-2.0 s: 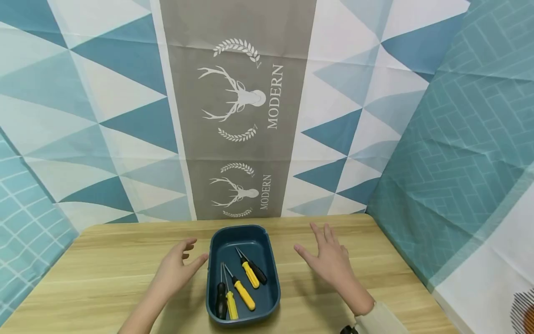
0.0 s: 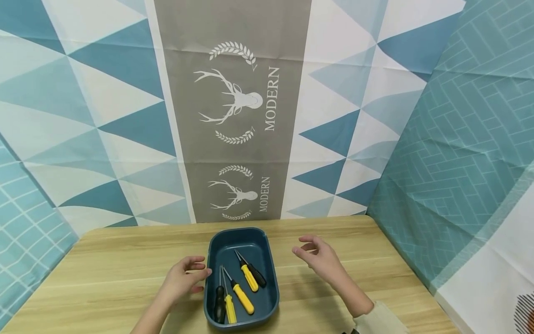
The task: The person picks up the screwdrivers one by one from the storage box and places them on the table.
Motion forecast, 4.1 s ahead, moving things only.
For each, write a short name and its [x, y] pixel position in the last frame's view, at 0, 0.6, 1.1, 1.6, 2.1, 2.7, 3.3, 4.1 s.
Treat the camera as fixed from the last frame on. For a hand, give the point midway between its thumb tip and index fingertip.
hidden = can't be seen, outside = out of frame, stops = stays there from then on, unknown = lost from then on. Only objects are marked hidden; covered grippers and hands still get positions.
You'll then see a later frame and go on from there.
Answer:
right hand: [291, 246] [284, 248] [275, 251] [267, 255] [261, 258] [253, 266] [244, 273] [232, 282]

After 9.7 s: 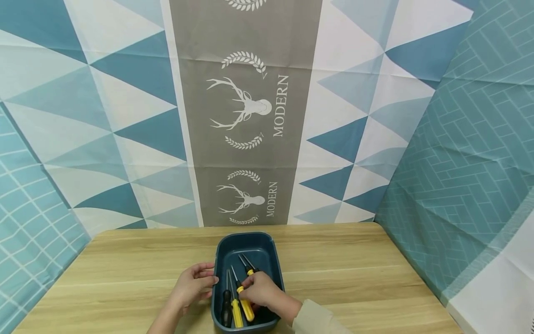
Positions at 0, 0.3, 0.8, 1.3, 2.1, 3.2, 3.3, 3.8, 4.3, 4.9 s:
yellow screwdriver with black collar: [243, 296] [243, 295] [244, 293] [245, 291] [249, 290] [255, 287] [255, 287] [259, 284] [262, 282] [267, 280]
right hand: [234, 298] [234, 296] [235, 295] [237, 294] [241, 291] [246, 288] [246, 288] [250, 286] [254, 284] [258, 281]

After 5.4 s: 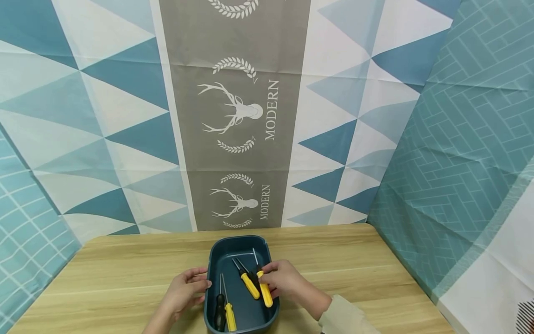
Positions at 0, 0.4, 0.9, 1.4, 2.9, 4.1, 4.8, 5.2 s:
yellow screwdriver with black collar: [263, 280] [267, 279] [272, 279] [275, 278] [284, 279] [289, 282] [291, 286] [290, 289]
right hand: [254, 281] [259, 279] [264, 279] [268, 278] [277, 280] [284, 283] [284, 288] [284, 289]

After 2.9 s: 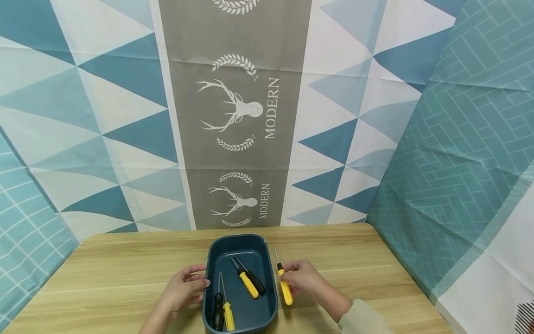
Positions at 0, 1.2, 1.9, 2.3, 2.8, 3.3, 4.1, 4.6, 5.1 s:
yellow screwdriver with black collar: [283, 278] [288, 282] [290, 285] [289, 289] stops
right hand: [276, 279] [283, 283] [283, 287] [283, 289] [283, 292] [283, 291] [281, 292] stops

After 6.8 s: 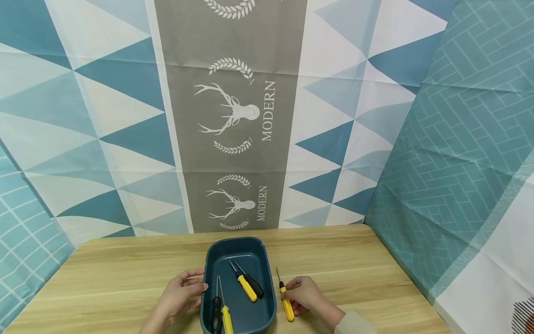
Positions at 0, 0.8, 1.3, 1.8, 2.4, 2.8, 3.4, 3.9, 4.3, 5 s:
right hand: [278, 297] [280, 293] [282, 287] [281, 280] [278, 275] [276, 273] [271, 275] [264, 278] [259, 280] [249, 288]

